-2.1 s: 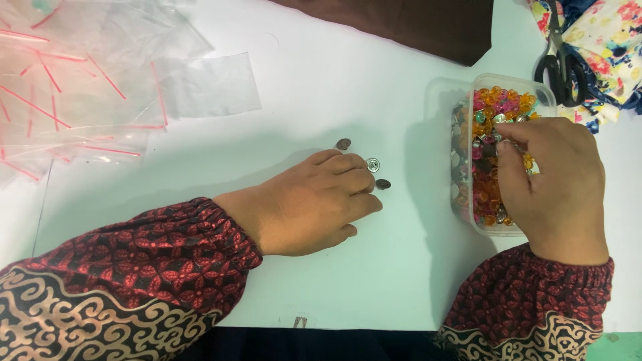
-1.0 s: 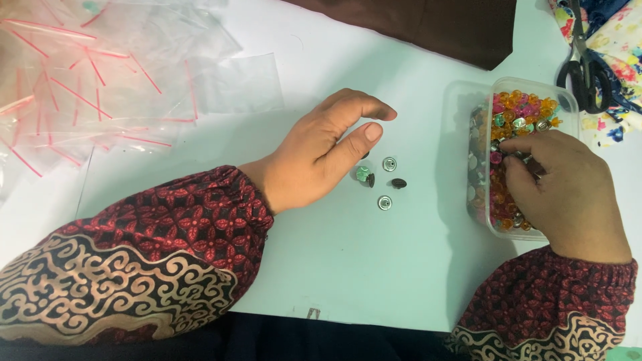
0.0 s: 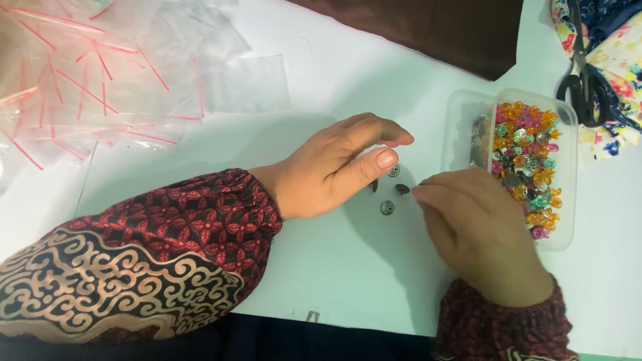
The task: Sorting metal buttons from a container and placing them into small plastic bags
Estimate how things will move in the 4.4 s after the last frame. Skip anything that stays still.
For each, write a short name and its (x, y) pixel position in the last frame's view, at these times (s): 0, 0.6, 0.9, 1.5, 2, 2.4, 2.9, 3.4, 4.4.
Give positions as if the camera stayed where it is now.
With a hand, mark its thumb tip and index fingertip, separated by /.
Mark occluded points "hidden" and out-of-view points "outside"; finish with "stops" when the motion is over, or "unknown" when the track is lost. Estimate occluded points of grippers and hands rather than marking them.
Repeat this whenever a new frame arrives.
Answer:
round dark-rimmed metal button: (416, 188) (363, 208) stops
dark metal shank button: (374, 186) (374, 186) (374, 186) (372, 186) (371, 186) (382, 192) (383, 194) (387, 206) (387, 206)
left hand: (389, 150)/(407, 143) (390, 160)/(407, 149) (389, 164)/(407, 149) (385, 160)/(406, 152) (365, 176)/(371, 181) (351, 177)/(373, 187) (354, 178)/(382, 189) (360, 169)/(389, 173) (365, 159)/(390, 154)
right hand: (423, 197)/(416, 190) (534, 155)/(529, 148) (521, 164)/(513, 146) (506, 163)/(495, 143) (513, 158)/(508, 147) (510, 158)/(505, 148) (512, 156)/(507, 144) (539, 183)/(532, 174) (369, 204)/(361, 197)

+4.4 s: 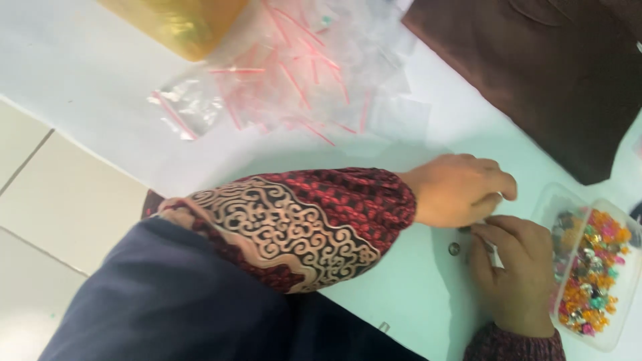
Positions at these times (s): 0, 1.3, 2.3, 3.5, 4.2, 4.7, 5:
small clear zip bag with red seal: hidden (387, 85) (528, 140) (535, 143) (533, 146) (549, 149) (560, 150)
left hand: (497, 196)/(510, 199) (371, 83)/(391, 63) (529, 142)/(529, 145) (538, 175)/(529, 183) (531, 182)/(521, 179) (530, 180)/(524, 179) (601, 266)/(586, 266)
right hand: (477, 233)/(475, 225) (398, 85)/(398, 85) (558, 183)/(614, 176) (521, 186)/(539, 172) (527, 189)/(526, 172) (539, 187)/(548, 165) (553, 184)/(562, 170)

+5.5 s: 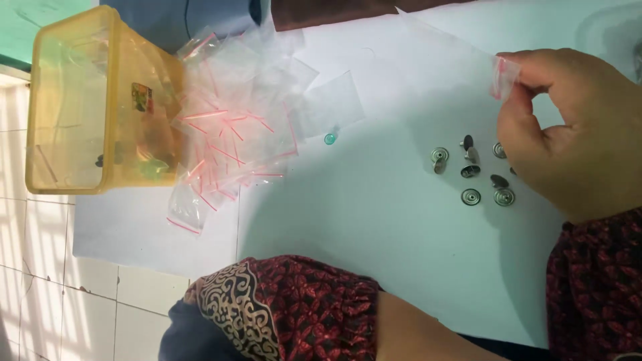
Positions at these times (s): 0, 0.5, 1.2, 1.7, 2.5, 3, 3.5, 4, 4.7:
small clear zip bag with red seal: (466, 55) (456, 53) (461, 131) (449, 161) (453, 173) (451, 193) (443, 164) (364, 85) (425, 144)
shiny silver metal button: (439, 154) (439, 154) (439, 154) (439, 154) (439, 154) (439, 154) (439, 154) (438, 151) (468, 135)
left hand: (475, 247)/(479, 247) (510, 320)/(528, 318) (470, 160)/(456, 97) (468, 150)/(480, 110) (474, 167)/(482, 133) (459, 174)/(490, 148) (471, 184)/(471, 131) (401, 106)/(355, 45) (455, 181)/(448, 99)
right hand: (526, 97)/(504, 102) (523, 87)/(494, 70) (479, 137)/(465, 127) (465, 149)/(459, 146) (469, 161)/(471, 153) (452, 184)/(463, 172) (465, 154)/(473, 162) (457, 183)/(425, 185) (483, 148)/(480, 140)

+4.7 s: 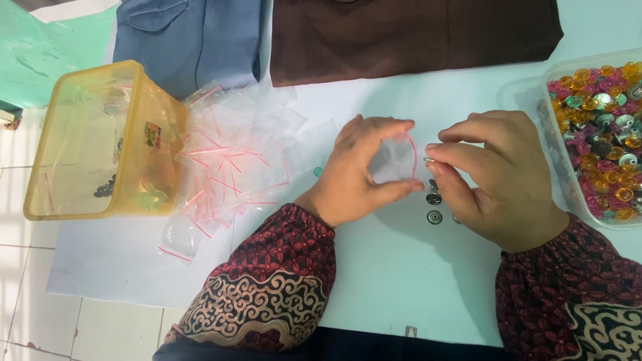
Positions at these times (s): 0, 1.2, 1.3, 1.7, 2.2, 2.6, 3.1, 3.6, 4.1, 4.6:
small clear zip bag with red seal: (395, 160) (375, 138) (379, 141) (408, 178) (405, 173) (407, 172) (406, 174) (414, 179) (416, 171) (418, 169)
shiny silver metal button: (428, 160) (376, 134) (381, 138) hidden hidden hidden hidden hidden hidden hidden
left hand: (420, 190)/(410, 127) (405, 158)/(380, 105) (409, 166)/(387, 108) (436, 208)/(430, 148) (428, 198)/(427, 142) (431, 199)/(429, 140) (431, 196)/(427, 143) (436, 219)/(433, 143) (421, 177)/(426, 141) (409, 165)/(412, 136)
right hand: (437, 158)/(434, 151) (426, 168)/(411, 168) (444, 143)/(433, 143) (446, 153)/(427, 158) (436, 159)/(421, 164) (425, 170)/(426, 146) (425, 166)/(424, 152) (439, 156)/(433, 148) (445, 148)/(437, 151) (447, 144)/(441, 146)

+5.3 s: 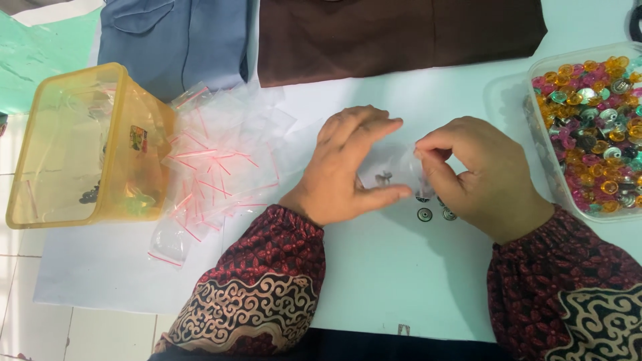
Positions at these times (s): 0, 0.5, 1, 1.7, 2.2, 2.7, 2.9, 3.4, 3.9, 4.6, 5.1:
small clear zip bag with red seal: (393, 170) (396, 169) (370, 146) (373, 147) (385, 159) (394, 169) (391, 170) (389, 166) (382, 156) (372, 146) (382, 157)
silver metal shank button: hidden hidden (431, 189) (424, 171) (417, 154) (406, 161) hidden hidden hidden hidden hidden
left hand: (410, 192)/(398, 124) (416, 191)/(405, 139) (396, 162)/(375, 115) (398, 166)/(379, 118) (408, 179)/(395, 129) (408, 188)/(408, 141) (409, 188)/(408, 142) (407, 185)/(405, 138) (403, 174)/(394, 128) (394, 160)/(380, 117) (403, 173)/(393, 127)
right hand: (429, 152)/(421, 152) (421, 161)/(424, 130) (422, 203)/(433, 198) (424, 185)/(425, 199) (434, 156)/(424, 160) (424, 161)/(411, 169) (421, 165)/(408, 173) (415, 168)/(408, 167) (418, 168)/(416, 147) (428, 196)/(415, 212) (453, 141)/(439, 147)

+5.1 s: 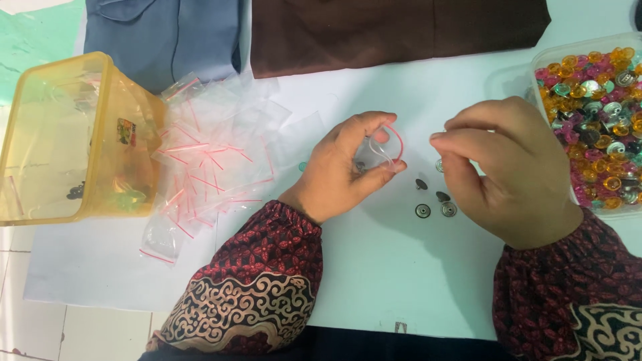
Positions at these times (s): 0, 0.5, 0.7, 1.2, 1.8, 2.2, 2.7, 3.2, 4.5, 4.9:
small clear zip bag with red seal: (377, 150) (346, 121) (373, 146) (357, 131) (395, 168) (391, 167) (362, 140) (372, 149) (385, 156) (385, 156)
left hand: (400, 168)/(389, 120) (373, 132)/(355, 92) (399, 164)/(385, 117) (383, 145)/(365, 103) (414, 189)/(409, 140) (409, 184)/(408, 138) (389, 154)/(373, 116) (399, 167)/(387, 128) (405, 174)/(400, 133) (408, 174)/(401, 133)
right hand: (451, 134)/(437, 140) (422, 170)/(424, 152) (410, 196)/(416, 188) (427, 187)/(442, 198) (436, 161)/(421, 171) (425, 161)/(412, 169) (410, 224)/(414, 205) (427, 207)/(427, 213) (432, 177)/(430, 192) (433, 166)/(429, 181)

